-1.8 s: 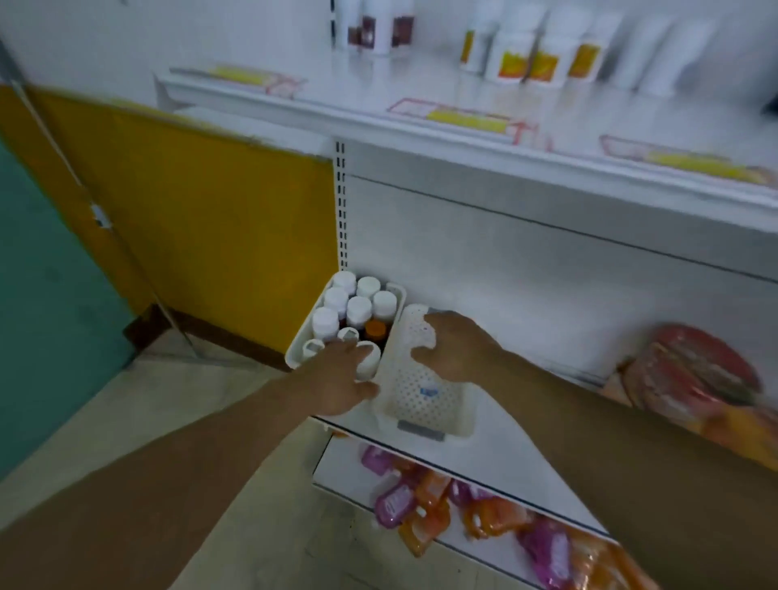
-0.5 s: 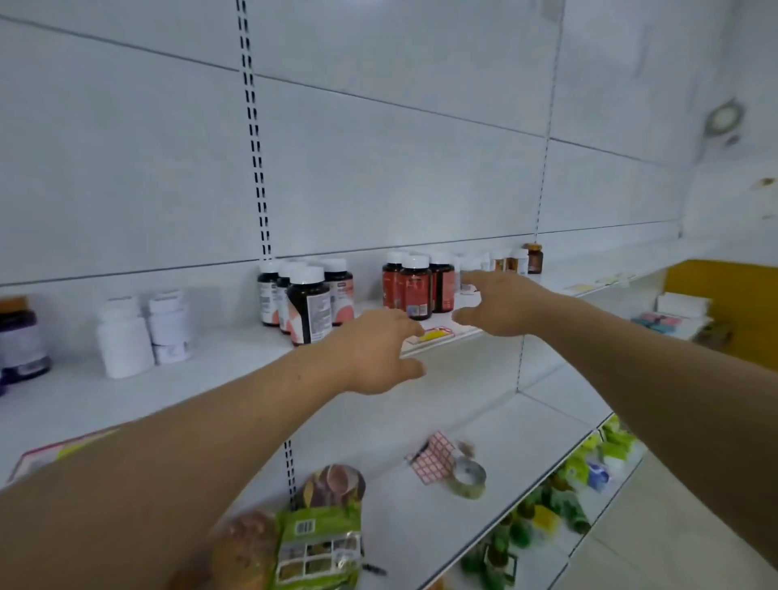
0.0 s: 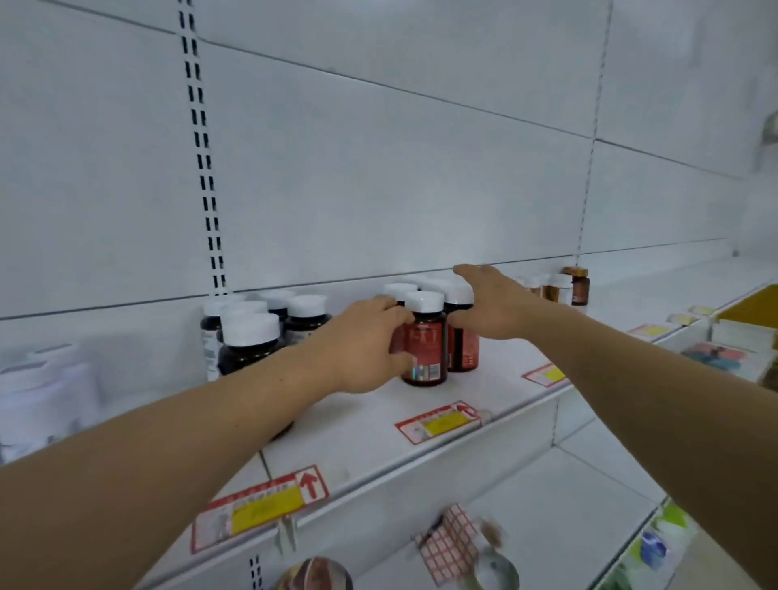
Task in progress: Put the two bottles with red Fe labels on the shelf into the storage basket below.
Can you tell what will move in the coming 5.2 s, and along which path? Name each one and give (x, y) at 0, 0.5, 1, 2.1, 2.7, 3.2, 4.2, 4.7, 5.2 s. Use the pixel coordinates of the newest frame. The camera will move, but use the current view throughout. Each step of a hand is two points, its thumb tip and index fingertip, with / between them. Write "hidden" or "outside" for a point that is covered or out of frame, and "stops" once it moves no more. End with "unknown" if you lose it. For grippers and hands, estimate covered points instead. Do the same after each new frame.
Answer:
red Fe bottle with white cap: (424, 341) (426, 336) (431, 321) (447, 320) (438, 324) (442, 324) (452, 321) (455, 324) (450, 342)
red Fe bottle with white cap: (461, 331) (465, 326) (471, 308) (475, 302) (476, 304) (479, 303) (470, 299) (471, 308) (451, 323)
left hand: (416, 357)/(416, 316) (445, 346)/(407, 281) (431, 320)/(427, 304) (464, 317)/(437, 311) (438, 309)/(432, 309) (463, 324)/(424, 304) (431, 300)/(433, 284) (460, 356)/(446, 295) (463, 353)/(427, 309)
right hand: (451, 318)/(455, 265) (450, 329)/(436, 281) (466, 293)/(461, 273) (479, 286)/(469, 273) (478, 288)/(479, 273) (501, 294)/(479, 272) (500, 267)/(486, 251) (500, 328)/(492, 270) (475, 314)/(469, 266)

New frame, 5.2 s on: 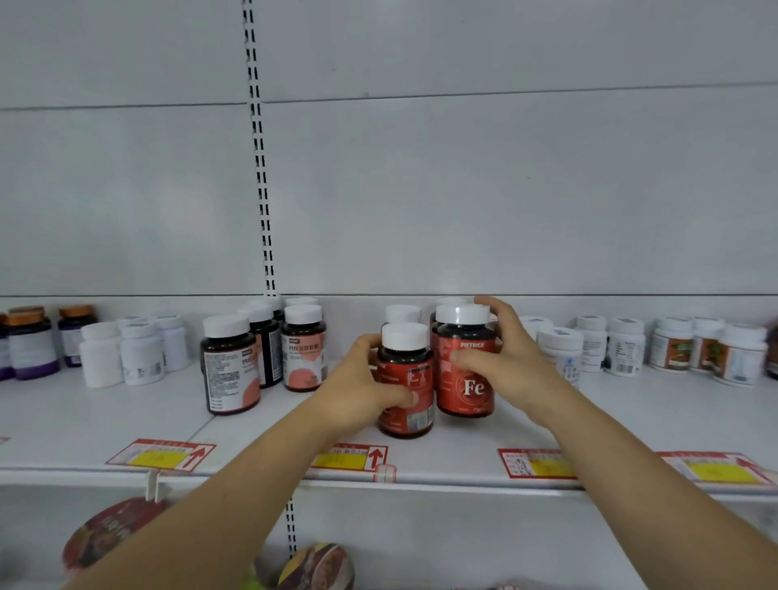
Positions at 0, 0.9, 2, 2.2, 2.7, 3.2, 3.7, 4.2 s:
red Fe bottle with white cap: (405, 381) (409, 397) stops
red Fe bottle with white cap: (464, 361) (464, 397) stops
red Fe bottle with white cap: (401, 316) (406, 315) (386, 266) (375, 307) (348, 339) (371, 348) stops
red Fe bottle with white cap: (442, 316) (445, 316) (485, 265) (473, 289) (468, 327) (468, 319) (475, 326) (474, 330)
left hand: (416, 398)/(396, 338) (410, 314)/(405, 302) (375, 256)/(375, 229) (356, 278)/(387, 281) (355, 324)/(367, 306) (367, 332)/(377, 318) (350, 336)/(382, 326) (367, 325)/(392, 323)
right hand: (451, 356)/(469, 296) (433, 310)/(446, 308) (488, 235)/(496, 192) (456, 258)/(462, 238) (451, 309)/(462, 264) (465, 288)/(452, 277) (471, 299)/(451, 284) (466, 284)/(446, 296)

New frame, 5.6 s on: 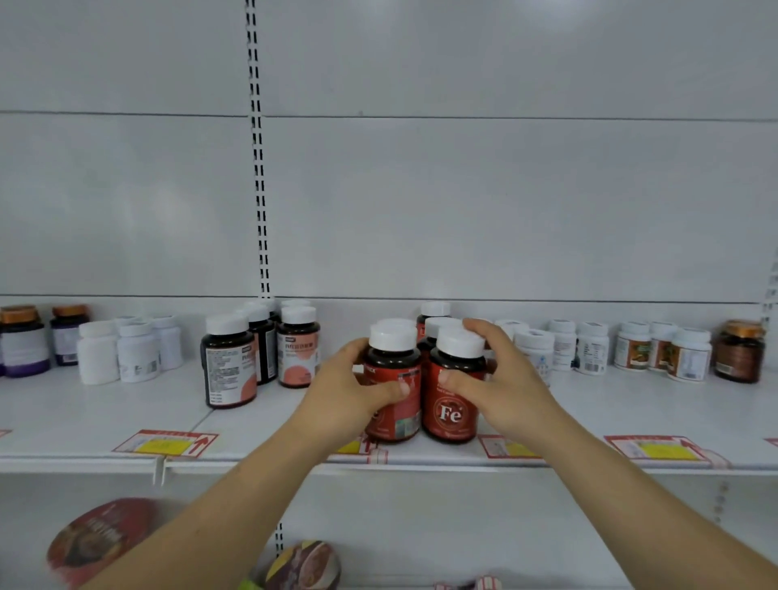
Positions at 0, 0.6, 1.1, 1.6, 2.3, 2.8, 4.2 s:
red Fe bottle with white cap: (455, 384) (442, 369) stops
red Fe bottle with white cap: (433, 316) (433, 316) (432, 312) (444, 270) (460, 370) (469, 384) (453, 403)
left hand: (408, 383)/(386, 335) (393, 411)/(361, 361) (373, 428)/(348, 396) (373, 428)/(350, 396) (367, 423)/(352, 396) (365, 429)/(352, 398) (369, 431)/(353, 403)
right hand: (437, 375)/(458, 317) (444, 297)/(458, 281) (420, 299)/(435, 298) (436, 231)/(440, 223) (456, 316)/(453, 299) (478, 317)/(435, 340) (446, 381)/(464, 339)

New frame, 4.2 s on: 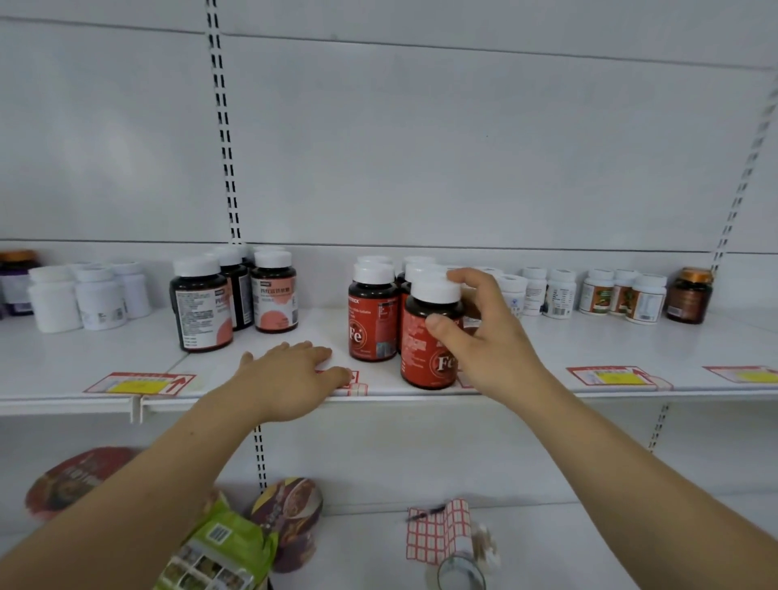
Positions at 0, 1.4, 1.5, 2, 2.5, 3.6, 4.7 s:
red Fe bottle with white cap: (372, 314) (363, 295) stops
red Fe bottle with white cap: (411, 298) (399, 264) (397, 276) stops
red Fe bottle with white cap: (432, 331) (414, 306) stops
dark bottle with pink and white label: (201, 304) (201, 304) (201, 304) (201, 304) (207, 305) (193, 289) (110, 271)
dark bottle with pink and white label: (275, 292) (275, 292) (275, 292) (275, 292) (270, 291) (251, 286) (235, 251)
left hand: (349, 368)/(332, 344) (374, 325)/(347, 263) (369, 318)/(338, 259) (245, 327)/(239, 290) (216, 324)/(192, 283) (180, 300)/(198, 275) (119, 273)/(115, 247)
right hand: (425, 316)/(443, 273) (397, 301)/(420, 260) (401, 275)/(427, 233) (271, 258)/(284, 215) (253, 283)/(282, 244) (242, 294)/(251, 239) (241, 231)/(229, 216)

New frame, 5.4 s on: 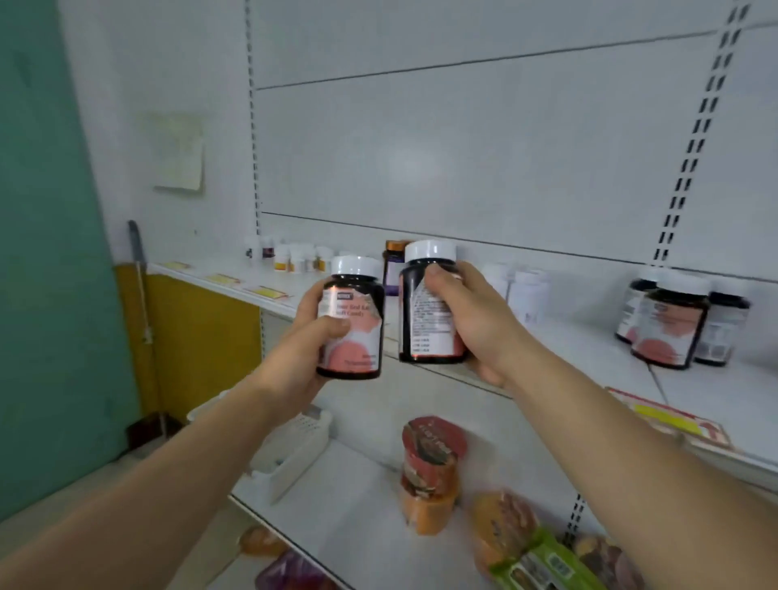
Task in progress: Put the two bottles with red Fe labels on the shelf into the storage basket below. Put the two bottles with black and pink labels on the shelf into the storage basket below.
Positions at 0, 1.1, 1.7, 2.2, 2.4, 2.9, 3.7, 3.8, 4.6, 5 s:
dark bottle with pink and white label: (351, 317) (209, 385) (235, 396) (273, 417) (284, 417) (287, 410) hidden hidden hidden hidden
dark bottle with pink and white label: (432, 302) (258, 381) (271, 390) (294, 409) (297, 413) (299, 413) (212, 371) hidden hidden hidden
left hand: (345, 328)/(348, 280) (217, 379)/(208, 362) (235, 404)/(242, 378) (278, 422)/(285, 400) (282, 421)/(294, 393) (282, 419)/(291, 388) (233, 411)/(268, 384) (235, 411)/(278, 379) (590, 416)/(618, 362) (626, 386)/(637, 347)
right hand: (424, 268)/(420, 269) (248, 365)/(257, 357) (265, 387)/(283, 392) (289, 416)/(309, 401) (292, 422)/(313, 402) (297, 418)/(325, 400) (266, 391)/(309, 382) (276, 390)/(322, 383) (751, 371)/outside (753, 360)/outside

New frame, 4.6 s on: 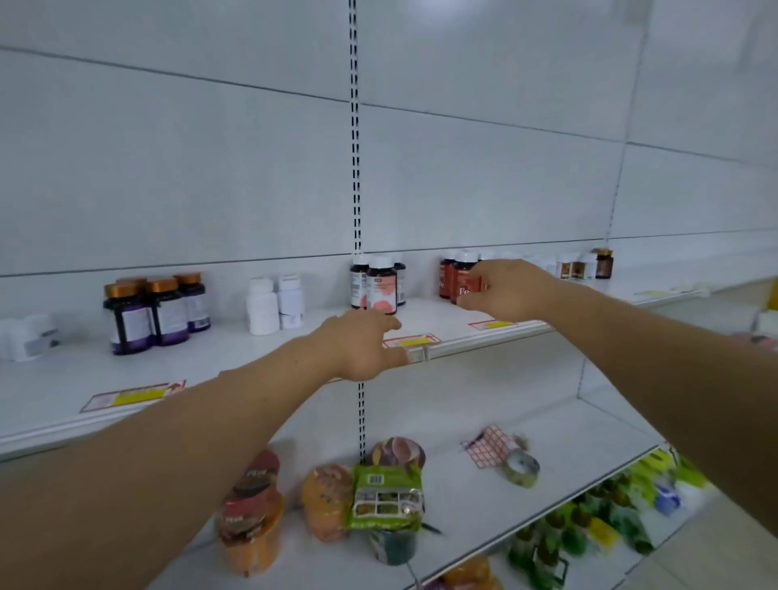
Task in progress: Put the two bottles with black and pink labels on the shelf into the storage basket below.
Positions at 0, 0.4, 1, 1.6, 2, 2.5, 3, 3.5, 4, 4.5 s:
dark bottle with pink and white label: (397, 280) (397, 280) (397, 280) (418, 264) (421, 260) (422, 259) (433, 257) stops
left hand: (412, 354)/(400, 318) (405, 331)/(392, 307) (393, 294)/(371, 262) (406, 277)/(386, 271) (388, 274)/(392, 272) (399, 273)/(387, 264) (388, 265)/(381, 261) (390, 270)/(388, 261) (392, 267)/(395, 268) (394, 278)/(381, 251)
right hand: (457, 299)/(474, 293) (440, 293)/(451, 280) (397, 261)/(395, 248) (413, 239)/(405, 231) (420, 239)/(412, 244) (416, 238)/(408, 240) (422, 239)/(414, 246) (420, 244)/(414, 236) (420, 240)/(411, 247) (419, 265)/(421, 233)

